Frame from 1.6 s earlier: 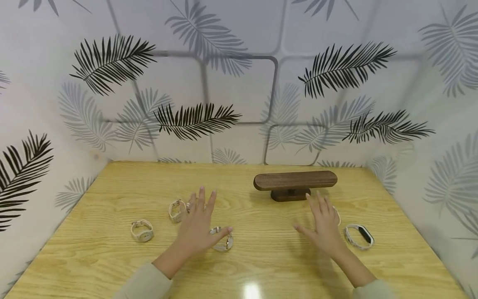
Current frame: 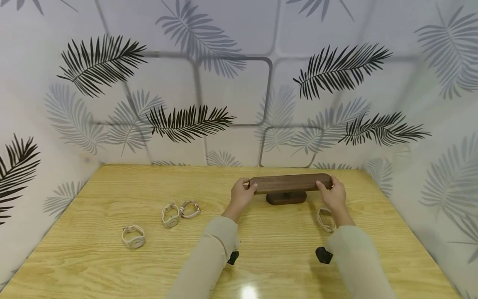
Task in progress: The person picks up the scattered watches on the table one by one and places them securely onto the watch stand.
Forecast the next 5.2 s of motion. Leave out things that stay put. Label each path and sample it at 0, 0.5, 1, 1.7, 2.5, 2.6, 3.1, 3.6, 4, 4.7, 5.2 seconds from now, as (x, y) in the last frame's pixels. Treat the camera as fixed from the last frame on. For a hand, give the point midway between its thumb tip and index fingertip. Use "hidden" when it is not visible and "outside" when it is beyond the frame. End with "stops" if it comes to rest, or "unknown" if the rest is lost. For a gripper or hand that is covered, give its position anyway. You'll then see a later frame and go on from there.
dark wooden watch stand: (290, 184) (286, 186) (280, 187) (270, 190) (255, 197) (255, 198) stops
left hand: (253, 179) (251, 180) (245, 181) (234, 182) (218, 188) (217, 189) (215, 190) (220, 186) (229, 190) stops
right hand: (321, 176) (316, 176) (311, 178) (302, 182) (289, 191) (289, 192) (288, 194) (304, 186) (321, 194) (322, 209) (322, 211)

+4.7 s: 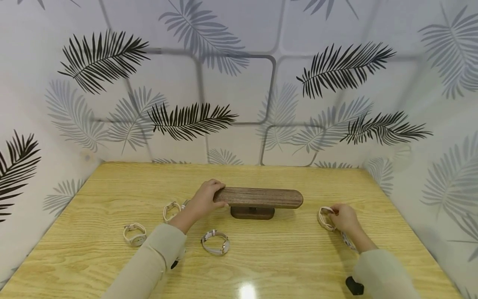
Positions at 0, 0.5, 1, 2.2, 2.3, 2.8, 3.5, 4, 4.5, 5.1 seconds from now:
cream strap analog watch: (327, 218) (326, 219) (311, 207) (297, 197) (297, 197) (298, 196) (295, 198) stops
right hand: (323, 208) (323, 210) (313, 198) (294, 189) (293, 190) (292, 193) (292, 200) stops

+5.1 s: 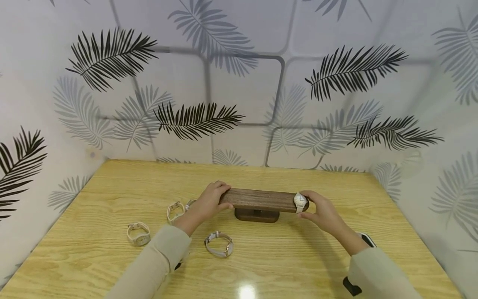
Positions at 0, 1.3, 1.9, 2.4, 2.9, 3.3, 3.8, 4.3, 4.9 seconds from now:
cream strap analog watch: (300, 202) (295, 202) (291, 201) (285, 201) (277, 201) (271, 200) stops
right hand: (295, 200) (289, 200) (286, 201) (281, 202) (273, 201) (268, 200) (264, 199) (264, 198) (273, 194)

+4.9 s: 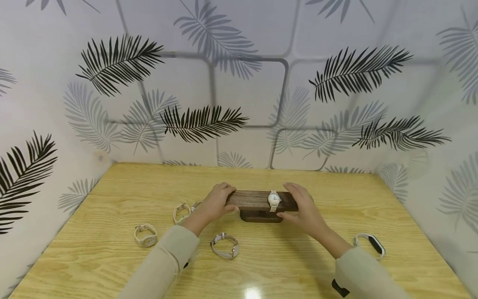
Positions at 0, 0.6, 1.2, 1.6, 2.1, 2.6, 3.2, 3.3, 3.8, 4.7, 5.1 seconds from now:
white fitness band with black screen: (370, 246) (370, 246) (370, 246) (370, 246) (370, 246) (370, 245) (369, 245) (367, 243) (357, 236) (337, 224) (328, 218)
right hand: (278, 196) (307, 203) (330, 214) (348, 225) (363, 237) (363, 241) (359, 241) (358, 239) (350, 231) (330, 219) (322, 213)

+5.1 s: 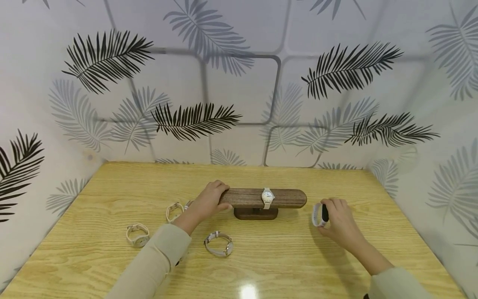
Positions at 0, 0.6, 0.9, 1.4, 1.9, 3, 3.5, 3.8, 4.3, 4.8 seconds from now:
white fitness band with black screen: (320, 214) (309, 204) (304, 201) (293, 199) (285, 199) (280, 199) stops
left hand: (234, 193) (234, 193) (233, 193) (233, 193) (233, 194) (233, 193) (232, 192) (237, 207) (233, 240) (233, 238)
right hand: (315, 210) (303, 201) (297, 197) (286, 195) (279, 196) (275, 194) (284, 194) stops

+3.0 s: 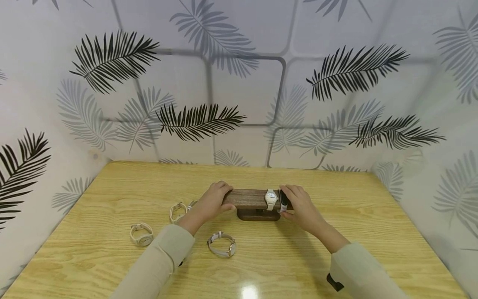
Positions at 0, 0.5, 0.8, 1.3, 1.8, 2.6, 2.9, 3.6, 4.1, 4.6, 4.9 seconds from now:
white dial watch with pale lilac strap: (222, 244) (222, 244) (222, 244) (230, 248) (230, 246) (231, 233) (231, 227) (228, 218) (216, 213) (211, 201) (213, 198)
left hand: (237, 194) (236, 192) (240, 207) (236, 241) (236, 238) (237, 227) (237, 222) (234, 214) (223, 210) (218, 199) (220, 194)
right hand: (279, 195) (287, 196) stops

